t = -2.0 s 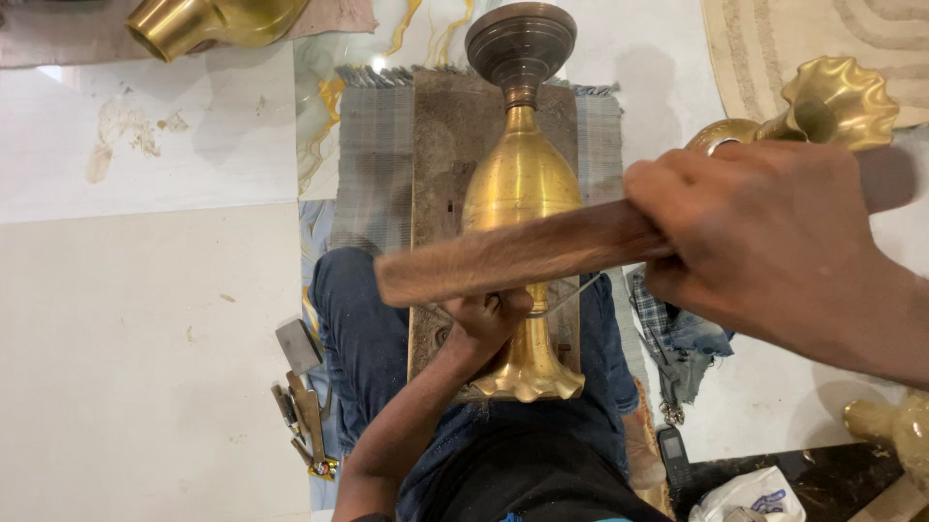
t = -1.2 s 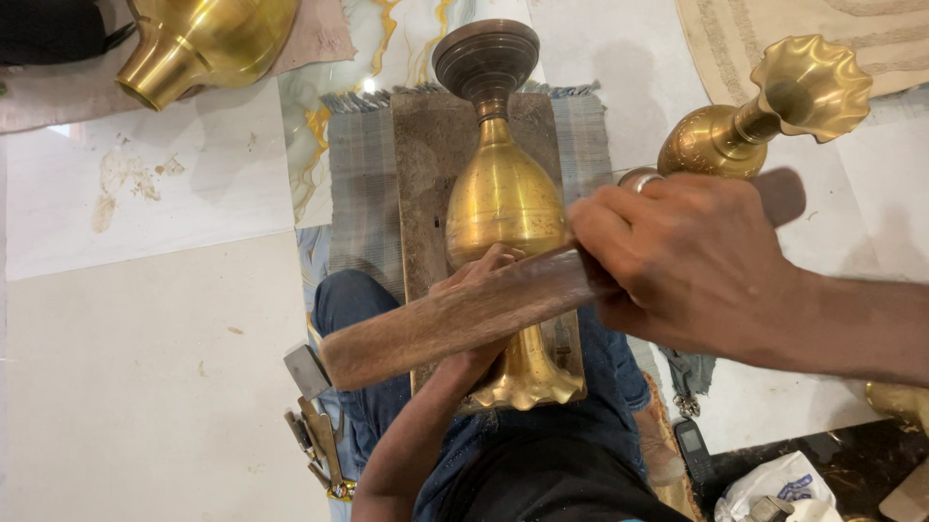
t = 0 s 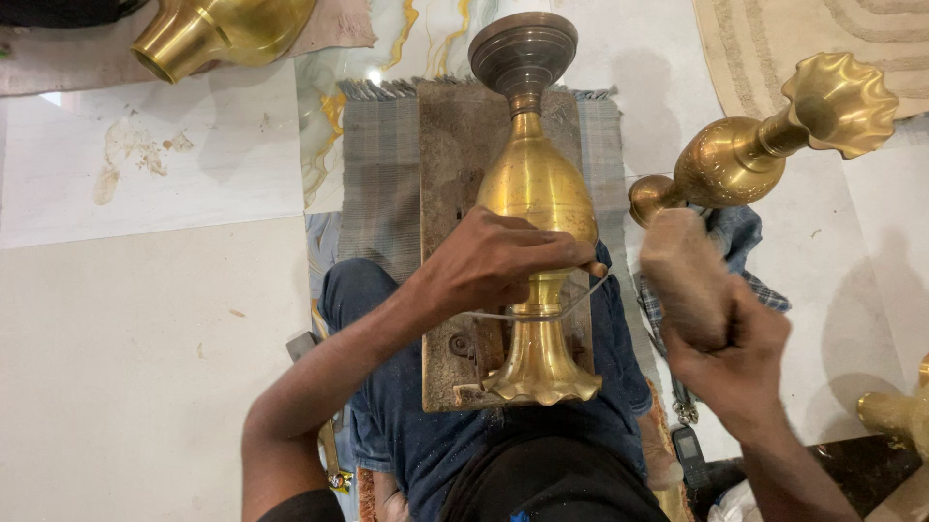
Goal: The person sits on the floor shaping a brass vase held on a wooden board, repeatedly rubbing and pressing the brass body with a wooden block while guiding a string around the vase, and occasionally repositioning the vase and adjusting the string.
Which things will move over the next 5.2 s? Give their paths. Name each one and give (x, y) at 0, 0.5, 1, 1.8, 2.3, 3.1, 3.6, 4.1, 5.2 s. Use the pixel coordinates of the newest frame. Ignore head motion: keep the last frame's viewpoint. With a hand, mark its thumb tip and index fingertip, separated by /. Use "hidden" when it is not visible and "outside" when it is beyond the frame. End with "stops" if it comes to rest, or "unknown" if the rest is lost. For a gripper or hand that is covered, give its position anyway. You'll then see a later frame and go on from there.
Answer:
wooden mallet bar: (688, 283) (658, 308) (699, 330) (779, 263) (639, 211) (577, 223) (643, 224) (691, 282) (693, 274)
small metal chisel: (584, 264) (601, 278) (597, 274) (589, 251) hidden hidden hidden (583, 263) (587, 241)
left hand: (541, 259)/(586, 251) (562, 255)/(612, 271) (565, 260)/(608, 270) (536, 256)/(598, 238) (515, 253)/(540, 214) (505, 263)/(519, 255) (524, 259)/(528, 252) (547, 261)/(585, 252) (566, 256)/(606, 235)
right hand: (665, 319)/(685, 296) (623, 340)/(641, 335) (626, 345)/(640, 339) (681, 288)/(697, 281) (692, 256)/(699, 215) (631, 247)/(637, 204) (692, 247)/(683, 212) (703, 300)/(720, 270) (641, 323)/(658, 318)

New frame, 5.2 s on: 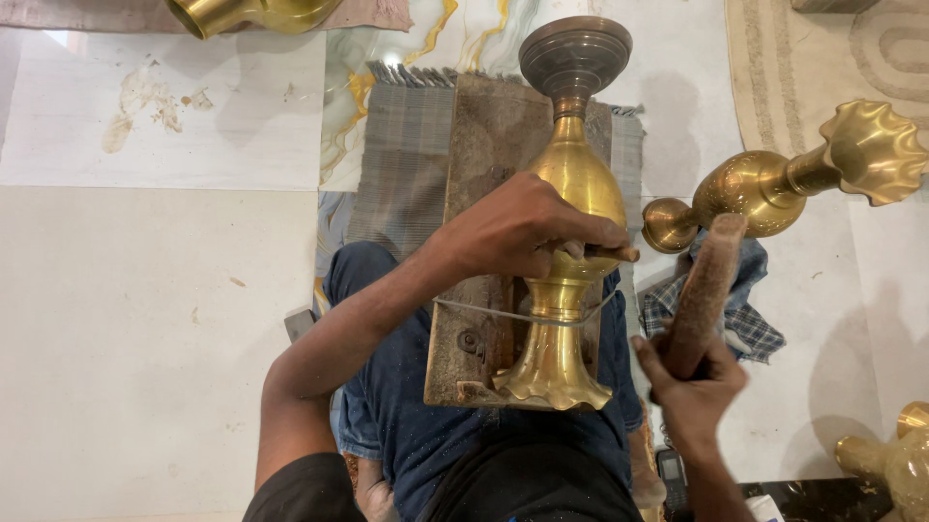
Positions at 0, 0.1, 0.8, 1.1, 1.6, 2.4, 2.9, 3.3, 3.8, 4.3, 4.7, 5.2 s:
wooden mallet bar: (703, 299) (745, 301) (694, 256) (656, 229) (652, 222) (651, 255) (702, 349) (680, 310) (703, 256) (676, 239) (641, 241) (629, 241)
small metal chisel: (608, 252) (609, 258) (564, 239) hidden hidden hidden (594, 285) (589, 253) (583, 243) hidden hidden hidden
left hand: (584, 265)/(630, 249) (575, 263)/(630, 253) (557, 247)/(585, 223) (544, 253)/(567, 235) (521, 262)/(538, 235) (556, 262)/(557, 265) (571, 273)/(598, 267) (582, 261)/(601, 246) (562, 264)/(590, 227) (539, 250)/(562, 244) (537, 265)/(550, 251) (532, 271)/(544, 270)
right hand: (645, 341)/(662, 338) (683, 325)/(694, 320) (732, 307)/(744, 270) (748, 282)/(756, 247) (734, 264)/(752, 237) (731, 295)/(754, 263) (689, 315)/(727, 299) (672, 331)/(693, 324) (669, 315)/(687, 292) (725, 287)/(746, 246) (727, 280)/(732, 242) (683, 282)/(720, 231)

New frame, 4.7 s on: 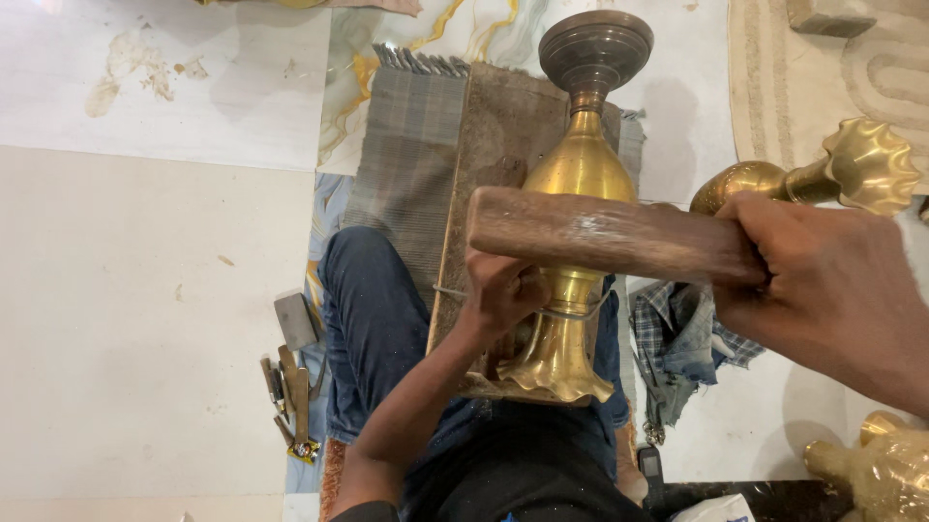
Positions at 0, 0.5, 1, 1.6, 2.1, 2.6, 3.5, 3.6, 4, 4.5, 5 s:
wooden mallet bar: (646, 241) (635, 240) (633, 249) (651, 262) (678, 292) (633, 278) (666, 300) (646, 329) (650, 305) (685, 318) (661, 275)
small metal chisel: hidden hidden hidden hidden hidden hidden (552, 223) (568, 234) (619, 264) (620, 285) hidden
left hand: (538, 260)/(552, 247) (533, 266)/(544, 266) (523, 270)/(529, 266) (554, 255)/(564, 247) (573, 268)/(579, 249) (558, 271)/(556, 258) (564, 244)/(569, 213) (565, 236)/(585, 216) (561, 253)/(628, 257) (583, 245)/(631, 270) (541, 259)/(571, 252)
right hand: (728, 283)/(736, 246) (686, 283)/(727, 235) (691, 295)/(730, 239) (727, 300)/(731, 261) (741, 327)/(736, 273) (696, 301)/(711, 258) (614, 328)/(630, 320) (606, 364)/(622, 346) (605, 358)/(620, 341) (675, 345)/(692, 347) (721, 335)/(740, 309)

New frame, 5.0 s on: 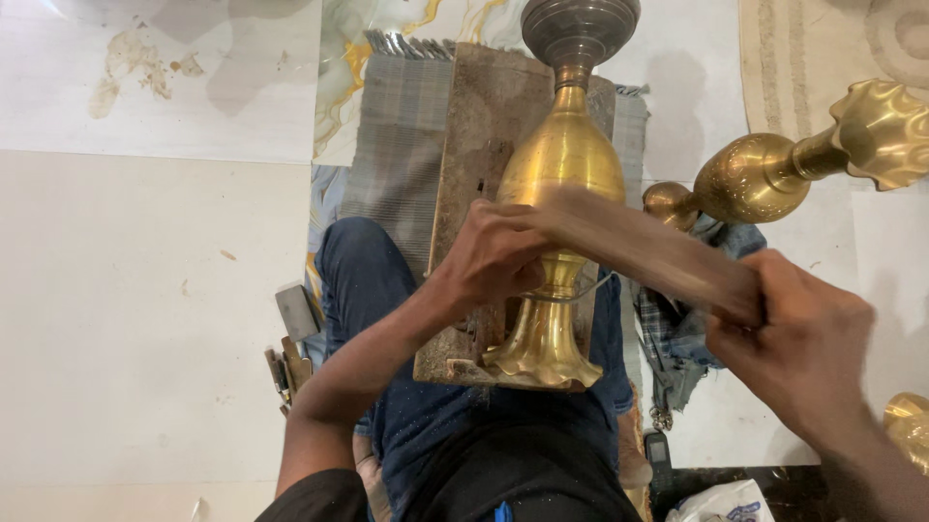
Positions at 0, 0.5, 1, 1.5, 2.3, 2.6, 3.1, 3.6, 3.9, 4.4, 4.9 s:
wooden mallet bar: (660, 257) (628, 278) (612, 245) (606, 235) (641, 254) (643, 268) (681, 277) (696, 325) (748, 313) (669, 286) (714, 315)
left hand: (536, 244)/(565, 236) (554, 255)/(550, 237) (526, 229)/(526, 242) (527, 245)/(522, 231) (555, 242)/(560, 238) (570, 246)/(588, 235) (576, 240)/(634, 236) (584, 236)/(638, 256) (563, 256)/(610, 228) (555, 248)/(584, 240) (575, 244)/(621, 252)
right hand: (724, 317)/(743, 290) (716, 307)/(719, 267) (692, 296)/(698, 250) (685, 285)/(699, 230) (712, 299)/(729, 268) (687, 319)/(711, 300) (643, 322)/(658, 314) (667, 332)/(694, 338) (668, 330)/(679, 335) (717, 328)/(733, 308) (670, 337)/(699, 326)

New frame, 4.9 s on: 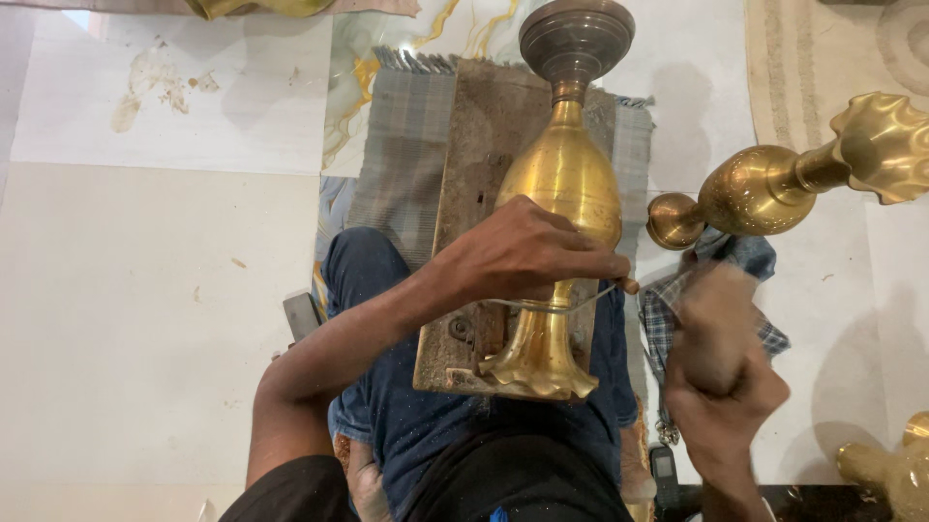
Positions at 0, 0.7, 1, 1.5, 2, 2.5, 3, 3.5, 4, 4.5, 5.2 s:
wooden mallet bar: (717, 328) (719, 438) (659, 416) (658, 348) (631, 371) (775, 420) (678, 314) (732, 311) (698, 269) (712, 314) (724, 335)
small metal chisel: (618, 280) (464, 278) (470, 274) (508, 304) (556, 342) (607, 230) (639, 280) (632, 286) (632, 283) (626, 288) (626, 294)
left hand: (575, 255)/(621, 264) (480, 295)/(468, 266) (487, 291)/(478, 262) (517, 336)/(520, 293) (557, 366)/(547, 314) (597, 243)/(636, 206) (612, 259)/(637, 268) (610, 260)/(642, 275) (597, 255)/(632, 268) (611, 262)/(633, 279) (612, 268)/(629, 280)
right hand: (673, 350)/(703, 338) (656, 444)/(606, 384) (667, 432)/(597, 353) (710, 373)/(621, 359) (675, 366)/(601, 378) (725, 371)/(720, 344) (578, 393)/(618, 368) (594, 358)/(632, 343) (590, 352)/(630, 334) (580, 364)/(617, 347) (600, 348)/(632, 342)

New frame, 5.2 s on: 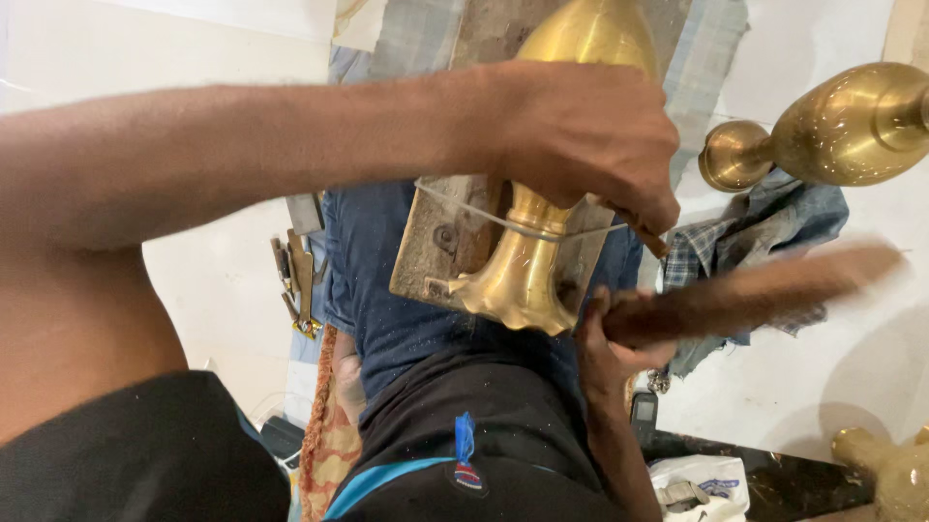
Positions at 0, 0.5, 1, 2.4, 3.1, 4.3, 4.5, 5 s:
wooden mallet bar: (748, 296) (703, 234) (635, 191) (806, 309) (731, 294) (773, 307) (727, 268) (716, 205)
small metal chisel: (640, 232) hidden hidden (649, 227) (653, 212) (645, 222) (647, 211) hidden
left hand: (632, 198)/(649, 215) (611, 170)/(658, 199) (564, 174)/(605, 175) (610, 177)/(665, 212) (621, 179)/(653, 194) (612, 174)/(668, 214) (602, 161)/(661, 191) (558, 170)/(608, 166)
right hand: (603, 287)/(641, 286) (641, 300)/(670, 298) (720, 292)/(756, 243) (652, 290)/(671, 296) (615, 260)/(631, 268) (663, 289)/(669, 302) (674, 295)/(702, 289) (727, 277)/(763, 260)

